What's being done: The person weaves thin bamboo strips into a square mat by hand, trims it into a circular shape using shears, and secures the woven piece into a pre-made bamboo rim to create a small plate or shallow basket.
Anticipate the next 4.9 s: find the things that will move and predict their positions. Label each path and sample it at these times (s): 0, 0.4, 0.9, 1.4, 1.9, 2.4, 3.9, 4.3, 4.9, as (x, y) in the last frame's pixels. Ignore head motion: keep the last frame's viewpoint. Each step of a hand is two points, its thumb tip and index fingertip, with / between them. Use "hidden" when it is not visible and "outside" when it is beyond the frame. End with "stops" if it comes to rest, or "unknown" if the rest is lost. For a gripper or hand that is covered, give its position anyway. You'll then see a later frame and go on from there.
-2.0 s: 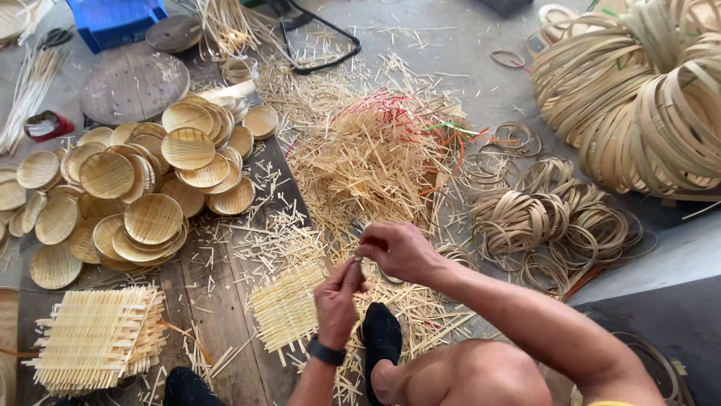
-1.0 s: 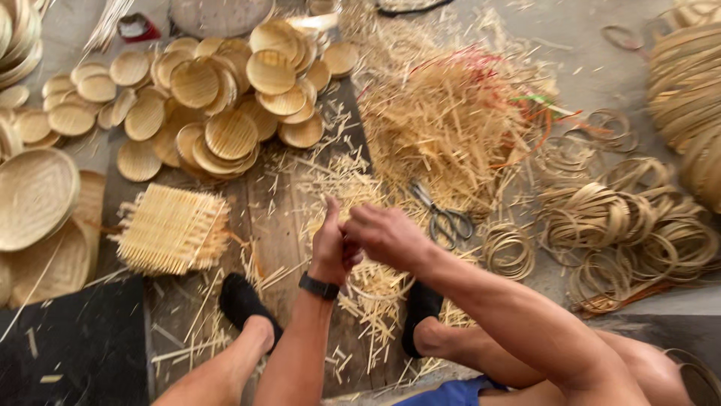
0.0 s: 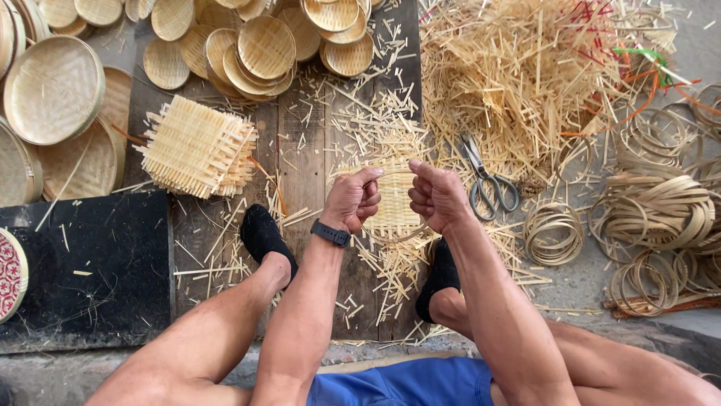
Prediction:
thin bamboo rim ring: (394, 206) (383, 193) (377, 197) (380, 200) (380, 200) (383, 200) (390, 204) (386, 203) (380, 205)
woven bamboo mat: (392, 201) (392, 201) (392, 201) (392, 201) (392, 201) (392, 201) (394, 171) (396, 182) (408, 187)
left hand: (378, 170)/(366, 185) (350, 167)/(351, 175) (355, 192)/(352, 190) (356, 197)/(352, 195) (357, 195)/(352, 190) (359, 193)/(356, 184) (395, 169)/(392, 171) (394, 175)/(393, 173) (366, 226)/(370, 225)
right hand: (413, 162)/(435, 182) (408, 185)/(409, 184) (403, 191)/(406, 187) (405, 196)/(408, 193) (405, 195)/(408, 192) (406, 196)/(409, 194) (408, 189)/(409, 192) (454, 153)/(452, 163) (490, 210)/(504, 199)

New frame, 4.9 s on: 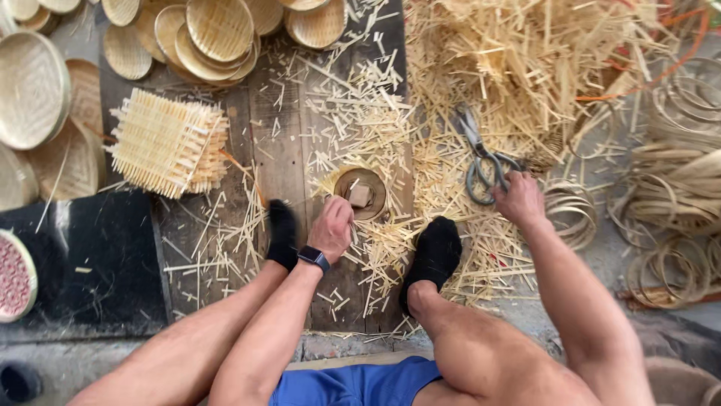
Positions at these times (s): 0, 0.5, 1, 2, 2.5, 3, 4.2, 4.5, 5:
thin bamboo rim ring: (360, 194) (375, 181) (383, 186) (384, 191) (381, 190) (383, 191) stops
woven bamboo mat: (358, 192) (373, 176) (381, 179) (384, 188) (381, 190) (383, 191) stops
round wooden mold with block handle: (360, 195) (377, 179) (385, 185) (384, 191) (381, 189) (385, 193) stops
metal shears: (482, 158) (476, 188) (432, 195) (441, 188) (439, 184) (431, 182) (437, 186) (428, 182) (431, 182)
left hand: (347, 217)/(350, 216) (376, 191)/(378, 167) (385, 197)/(380, 170) (389, 202)/(378, 175) (391, 206)/(387, 176) (392, 206)/(385, 177) (376, 212)/(388, 183) (370, 212)/(394, 191) (382, 210)/(400, 195)
right hand: (488, 192)/(505, 178) (466, 216)/(485, 215) (439, 216)/(463, 204) (462, 196)/(474, 191) (454, 199)/(473, 188) (440, 202)/(462, 183) (455, 200)/(474, 189) (447, 198)/(465, 189) (452, 199)/(467, 193)

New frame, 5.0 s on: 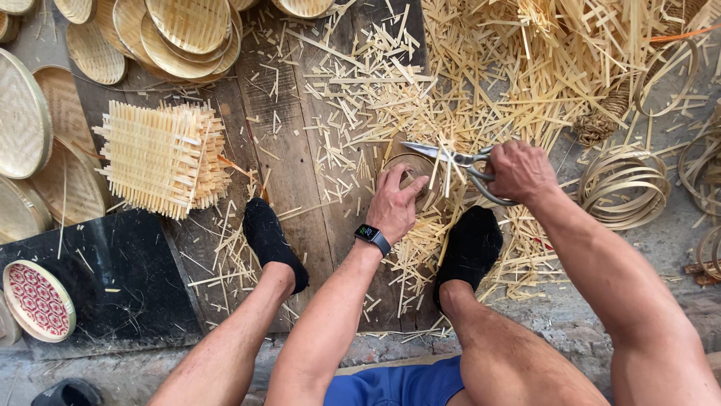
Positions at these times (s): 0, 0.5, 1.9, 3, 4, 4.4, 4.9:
thin bamboo rim ring: (410, 180) (415, 188) (415, 181) (391, 186) (373, 150) (385, 176) (392, 181)
woven bamboo mat: (410, 180) (415, 188) (413, 179) (391, 186) (373, 150) (385, 176) (392, 181)
round wooden mold with block handle: (411, 180) (414, 192) (424, 189) (450, 183) (443, 195) (493, 158) (495, 152)
metal shears: (464, 161) (528, 125) stops
left hand: (408, 196)/(427, 178) (397, 178)/(387, 164) (404, 186)/(398, 179) (379, 158)/(381, 158) (341, 144)/(346, 135) (359, 182)/(363, 176) (364, 180)/(367, 179)
right hand: (486, 173)/(504, 163) (461, 176)/(467, 164) (425, 189)/(443, 173) (472, 180)/(466, 189) (461, 190)/(459, 197) (485, 172)/(510, 147) (424, 174)/(426, 169)

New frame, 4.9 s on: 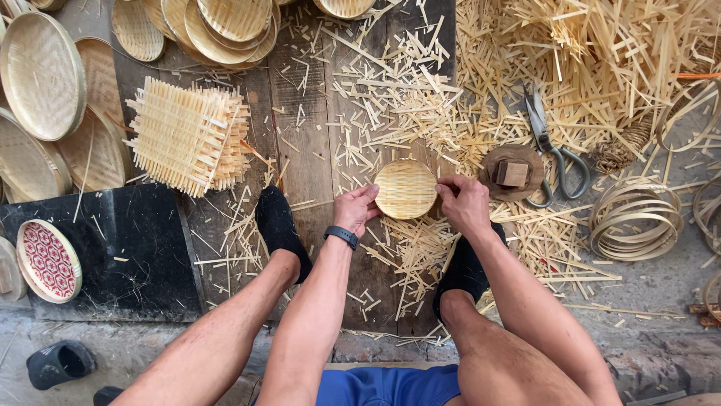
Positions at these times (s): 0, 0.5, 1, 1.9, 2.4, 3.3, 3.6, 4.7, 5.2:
thin bamboo rim ring: (406, 188) (405, 188) outside hidden hidden hidden hidden hidden hidden
woven bamboo mat: (406, 188) (405, 188) outside hidden hidden hidden hidden hidden hidden
round wooden mold with block handle: (513, 173) (513, 173) (513, 173) (430, 174) (406, 181) hidden hidden hidden hidden
woven bamboo mat: (184, 134) (184, 134) (184, 134) (184, 134) (175, 120) (381, 170) (399, 188) (392, 194) (405, 215)
left hand: (378, 184)/(381, 183) (377, 186)/(375, 185) (299, 23)/(298, 22) (412, 163)/(415, 153) (190, 138)/(180, 138) (344, 178)/(333, 166) (373, 195)/(360, 177) (369, 200)/(362, 189) (331, 202)/(317, 189)
right hand: (439, 185)/(441, 180) (453, 202)/(453, 199) (449, 202)/(452, 198) (479, 169)/(453, 166) (445, 191)/(445, 190) (460, 179)/(443, 179) (430, 194)/(434, 188) (423, 199)/(433, 193) (606, 228)/(618, 226)

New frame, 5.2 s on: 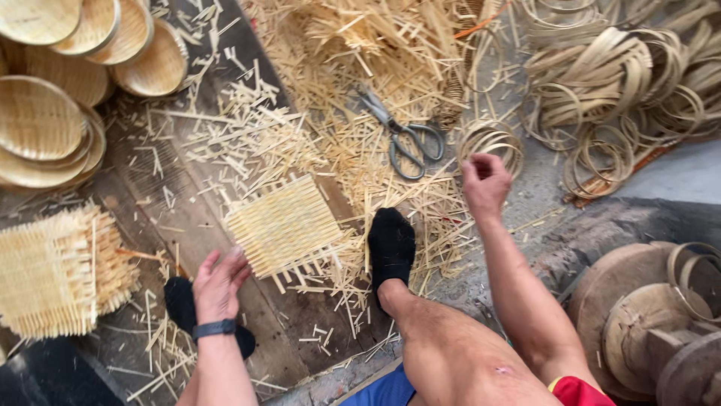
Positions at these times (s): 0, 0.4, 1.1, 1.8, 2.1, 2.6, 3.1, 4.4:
thin bamboo rim ring: hidden (491, 157) (366, 239) (311, 288) (268, 237) (259, 228) (270, 214) (294, 204)
left hand: (236, 253)/(219, 248) (204, 251)/(182, 251) (309, 224)/(325, 220) (174, 222)/(233, 267) (179, 202)/(225, 235) (184, 201)/(204, 221) (205, 204)/(220, 226) (265, 210)/(256, 210)
right hand: (465, 162)/(472, 156) (512, 154)/(517, 150) (356, 241)/(360, 193) (258, 266)/(249, 260) (220, 244)/(223, 230) (260, 161)/(264, 196) (279, 155)/(296, 188) (317, 185)/(319, 179)

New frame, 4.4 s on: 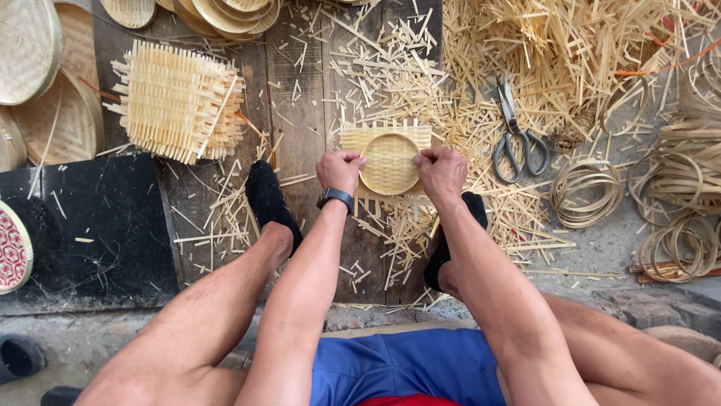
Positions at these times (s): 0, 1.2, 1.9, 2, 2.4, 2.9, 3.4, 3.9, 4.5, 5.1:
round wooden mold with block handle: hidden hidden hidden hidden hidden hidden (383, 182) (395, 168) (407, 158) (407, 158)
metal shears: (515, 134) (515, 134) (515, 134) (515, 134) (515, 134) (515, 134) (510, 139) (501, 148) (479, 192) (467, 174)
woven bamboo mat: (386, 162) (386, 162) (403, 170) (404, 173) (404, 173) (399, 179) (393, 189) (407, 162) (415, 145) (412, 143)
thin bamboo rim ring: (391, 164) (392, 163) (399, 172) (399, 174) (397, 174) (391, 171) (383, 182) (394, 167) (405, 159) (406, 159)
left hand: (366, 156)/(358, 152) (367, 159)/(360, 155) (403, 130)/(405, 131) (405, 132)/(403, 133) (407, 132)/(400, 139) (410, 150)/(405, 130) (380, 211)/(387, 203) (402, 182)/(396, 150) (419, 173)/(404, 146) (417, 177)/(412, 144)
right hand: (419, 157)/(422, 153) (416, 158)/(423, 154) (391, 187)/(392, 201) (389, 192)/(389, 207) (410, 144)/(418, 155) (441, 135)/(451, 150) (520, 168)/(530, 173) (507, 182)/(527, 160) (474, 205)/(500, 191) (478, 183)/(499, 170)

